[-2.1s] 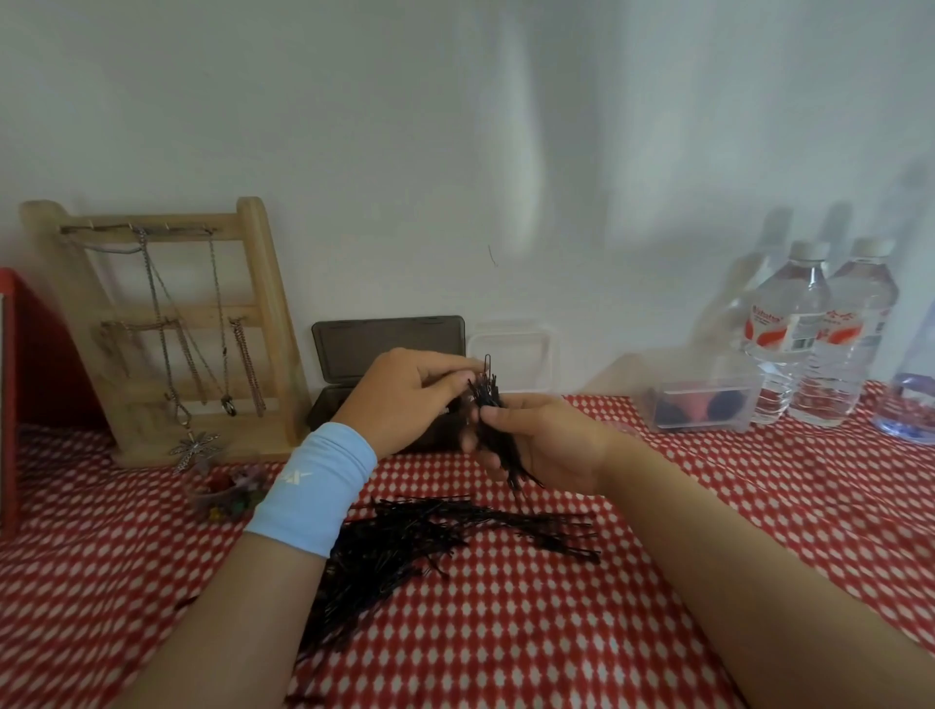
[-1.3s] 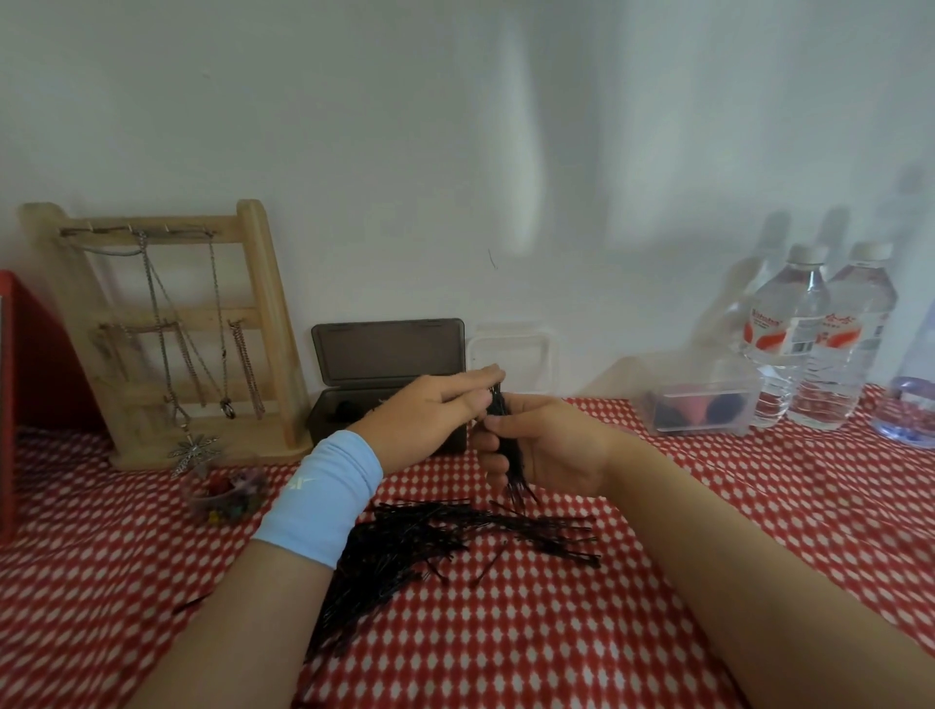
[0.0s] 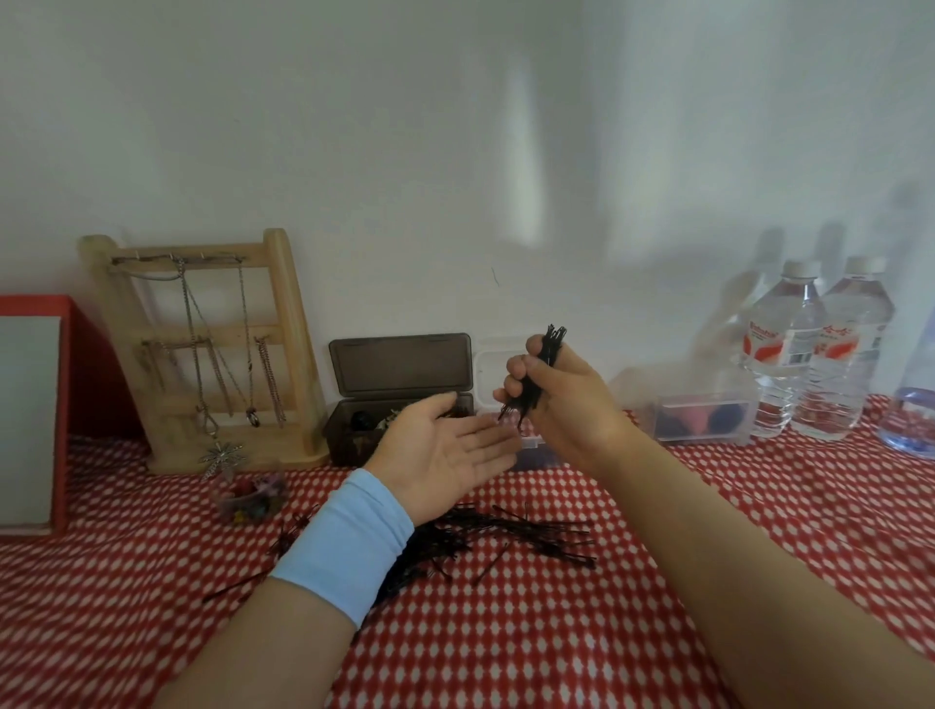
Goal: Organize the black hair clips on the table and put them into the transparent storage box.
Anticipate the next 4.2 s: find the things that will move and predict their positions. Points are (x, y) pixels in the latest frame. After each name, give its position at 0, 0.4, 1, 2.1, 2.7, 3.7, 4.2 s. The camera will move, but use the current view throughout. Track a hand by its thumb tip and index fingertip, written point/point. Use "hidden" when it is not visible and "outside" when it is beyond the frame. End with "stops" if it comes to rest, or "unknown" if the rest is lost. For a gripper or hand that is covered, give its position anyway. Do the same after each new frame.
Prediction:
bunch of black hair clips: (535, 373) (518, 376) (518, 388) (533, 433) hidden hidden hidden
pile of black hair clips: (431, 544) (431, 544) (431, 544) (431, 544) (431, 544) (361, 613) (369, 604)
left hand: (466, 397)/(507, 427) (455, 381)/(519, 424) (487, 328)/(512, 347) (526, 450)/(537, 418) (509, 451)/(525, 440) (469, 550)/(467, 476) (462, 566)/(432, 469)
right hand: (520, 362)/(522, 354) (500, 370)/(494, 367) (508, 392)/(491, 385) (533, 417)/(525, 424) (547, 426)/(517, 433) (491, 521)/(468, 503) (553, 557)/(528, 504)

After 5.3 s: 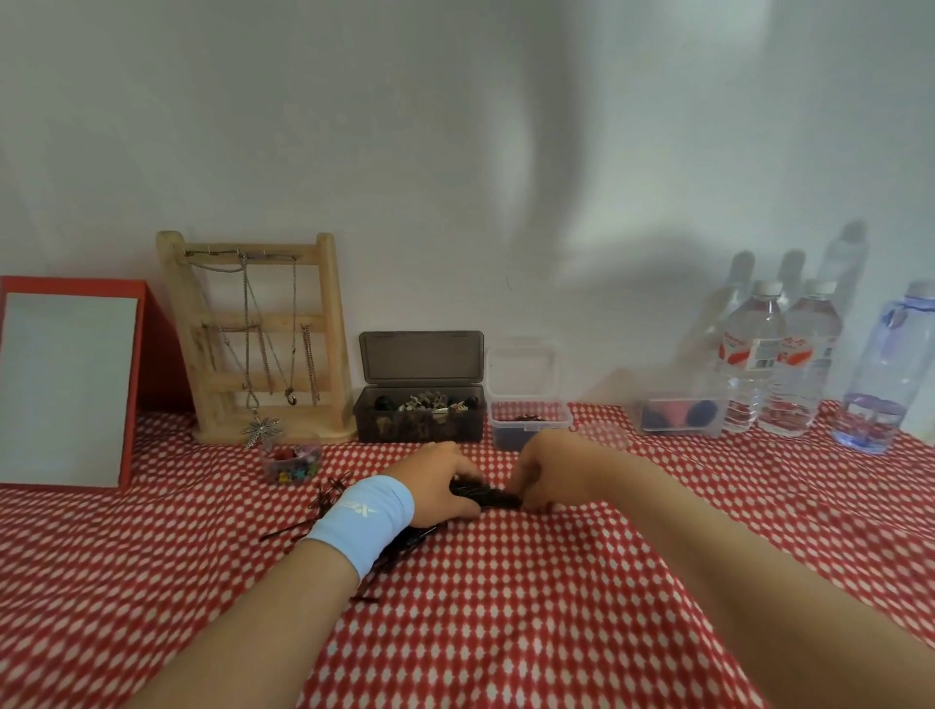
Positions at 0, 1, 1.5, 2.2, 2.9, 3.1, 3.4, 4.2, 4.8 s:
bunch of black hair clips: (489, 497) (461, 491) (505, 459) (519, 430) (522, 428) (523, 431) (524, 425) (557, 362) (523, 395)
left hand: (482, 505)/(488, 478) (455, 500)/(457, 475) (470, 480)/(463, 441) (488, 432)/(487, 397) (504, 387)/(518, 364) (516, 402)/(531, 375) (512, 394)/(528, 370) (499, 374)/(543, 404) (506, 353)/(519, 349)
right hand: (527, 501)/(506, 495) (472, 498)/(470, 470) (506, 463)/(506, 462) (505, 429)/(502, 448) (500, 413)/(492, 425) (500, 413)/(487, 423) (504, 409)/(489, 423) (552, 347)/(538, 348) (510, 387)/(501, 399)

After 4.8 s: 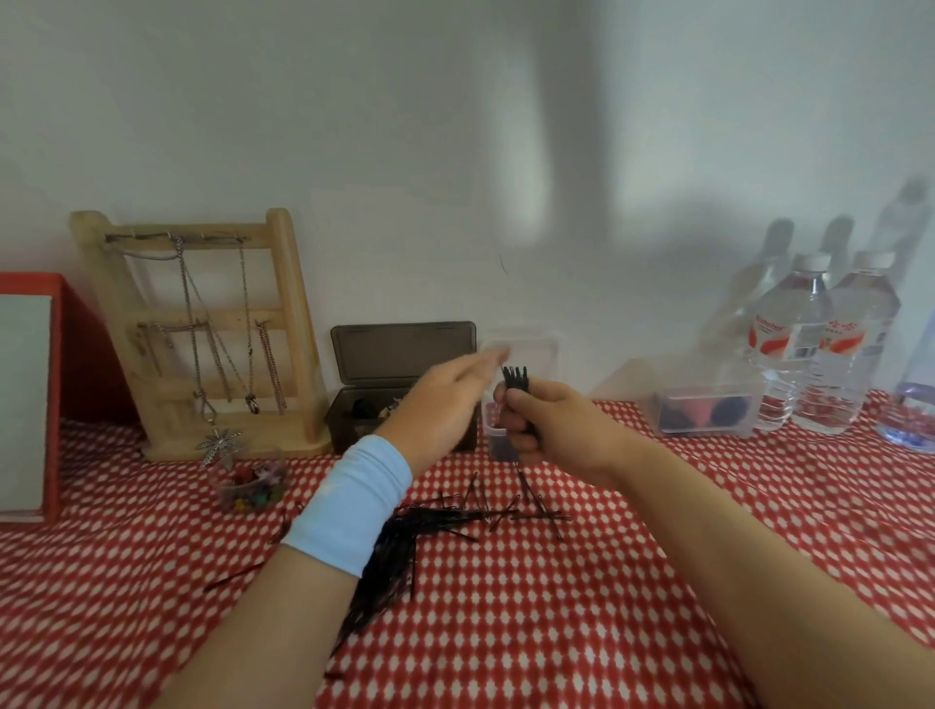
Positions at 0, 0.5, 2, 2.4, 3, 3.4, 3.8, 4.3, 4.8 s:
bunch of black hair clips: (522, 402) (524, 377) hidden (518, 422) stops
pile of black hair clips: (394, 544) (394, 544) (394, 544) (372, 549) (346, 566) (416, 536) (487, 521) (463, 536) (446, 537)
left hand: (499, 352)/(516, 345) (481, 375)/(493, 353) (423, 545)/(416, 453) (381, 601)/(379, 498) (326, 655)/(337, 520) (409, 556)/(413, 511) (526, 550)/(480, 477) (517, 536)/(516, 491) (507, 532)/(493, 493)
right hand: (506, 392)/(496, 407) (519, 391)/(520, 391) (464, 482)/(449, 459) (395, 568)/(373, 521) (360, 613)/(331, 524) (426, 552)/(420, 520) (547, 476)/(547, 476) (511, 563)/(502, 485) (512, 519)/(501, 491)

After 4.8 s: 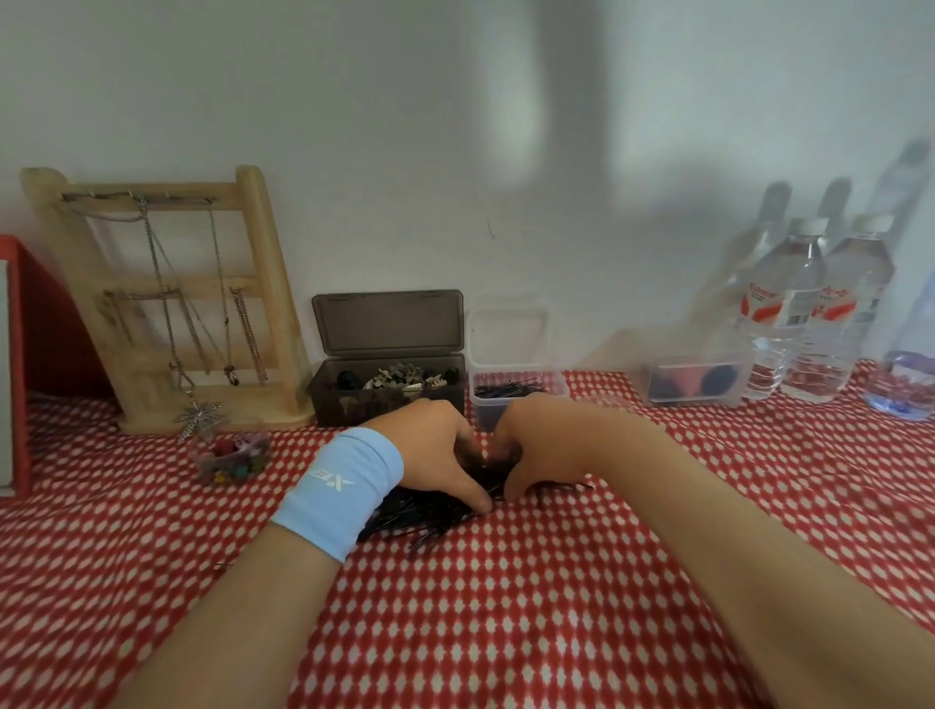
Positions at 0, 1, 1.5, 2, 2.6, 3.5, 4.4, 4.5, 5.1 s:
bunch of black hair clips: (494, 472) (504, 429) (503, 410) (507, 392) (510, 401) (554, 338) (534, 345) (536, 346) (520, 337)
left hand: (493, 501)/(480, 463) (452, 489)/(440, 469) (464, 444)/(449, 454) (478, 375)/(486, 342) (466, 356)/(503, 321) (489, 365)/(524, 391) (499, 362)/(539, 392) (490, 366)/(504, 386) (473, 313)/(489, 294)
right hand: (499, 488)/(488, 461) (494, 436)/(484, 444) (482, 426)/(485, 439) (486, 386)/(485, 405) (482, 394)/(472, 406) (539, 322)/(534, 314) (516, 335)/(503, 332) (516, 336)/(504, 333) (524, 349)/(509, 346)

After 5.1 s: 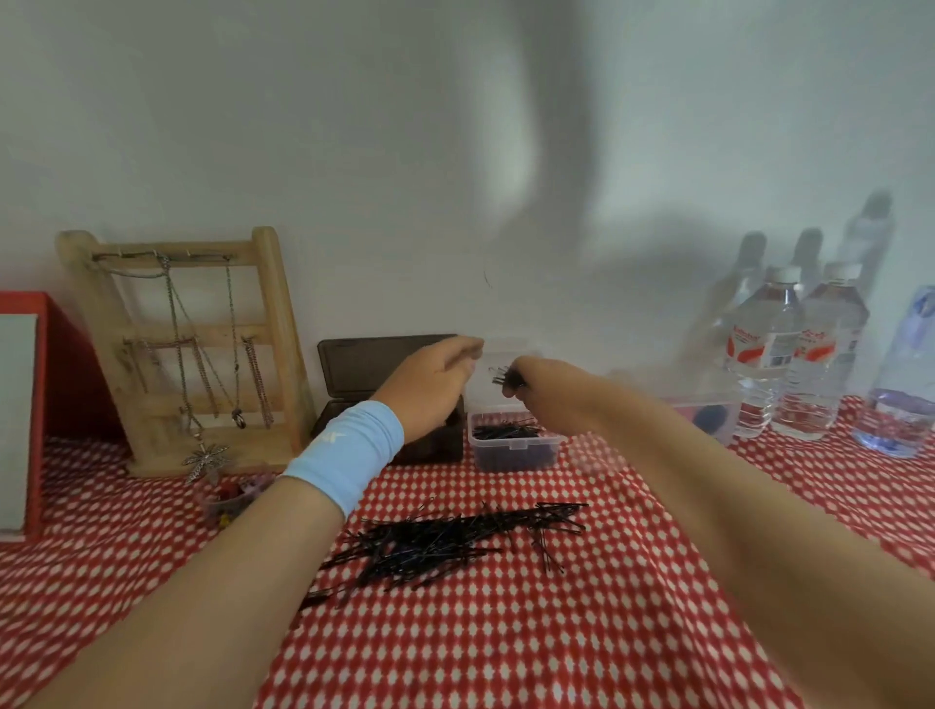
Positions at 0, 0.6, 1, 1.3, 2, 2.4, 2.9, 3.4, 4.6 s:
bunch of black hair clips: (516, 380) (513, 429) (526, 432) (517, 430) (508, 431) stops
pile of black hair clips: (431, 542) (431, 542) (431, 542) (431, 542) (462, 535) (456, 545) (402, 559) (356, 579) (462, 537)
left hand: (471, 359)/(485, 340) (500, 436)/(506, 413) (518, 452)/(539, 427) (507, 429)/(519, 401) (491, 548)/(484, 488) (476, 576)/(462, 492) (323, 619)/(331, 491) (299, 590)/(321, 569) (472, 579)/(457, 481)
right hand: (520, 390)/(506, 387) (532, 399)/(514, 391) (534, 417)/(526, 420) (547, 415)/(508, 404) (515, 528)/(493, 510) (500, 554)/(517, 523) (414, 553)/(400, 490) (342, 576)/(335, 558) (474, 579)/(500, 507)

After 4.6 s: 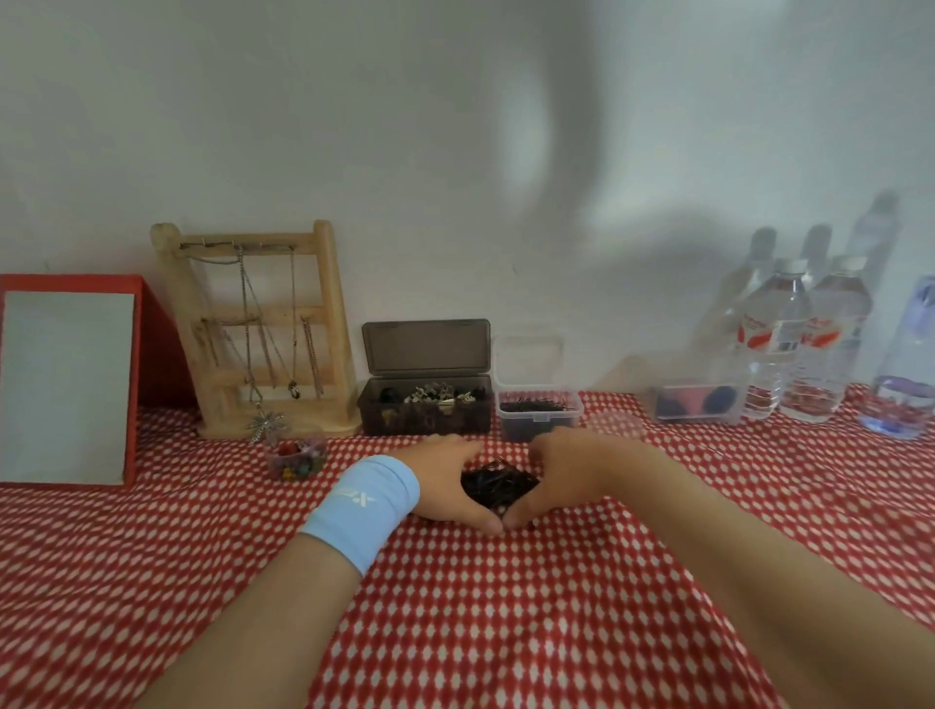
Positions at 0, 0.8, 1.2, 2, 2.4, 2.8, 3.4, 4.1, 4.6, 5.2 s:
bunch of black hair clips: hidden (499, 477) (501, 473) (524, 435) (516, 440) (521, 409) (515, 402) (507, 414) (513, 407) (507, 413)
pile of black hair clips: (494, 488) (475, 495) (452, 500) (452, 497) (462, 491) stops
left hand: (502, 524)/(487, 446) (496, 509)/(483, 467) (483, 497)/(482, 468) (474, 486)/(474, 463) (493, 435)/(491, 445) (478, 461)/(480, 438) (507, 402)/(500, 413) (487, 357)/(514, 368) (489, 384)/(502, 364) (488, 377)/(506, 382)
right hand: (505, 523)/(525, 470) (502, 502)/(489, 462) (507, 477)/(494, 461) (533, 439)/(526, 448) (511, 446)/(507, 453) (521, 420)/(517, 437) (506, 405)/(498, 423) (493, 428)/(504, 435) (511, 355)/(486, 414) (489, 405)/(486, 426)

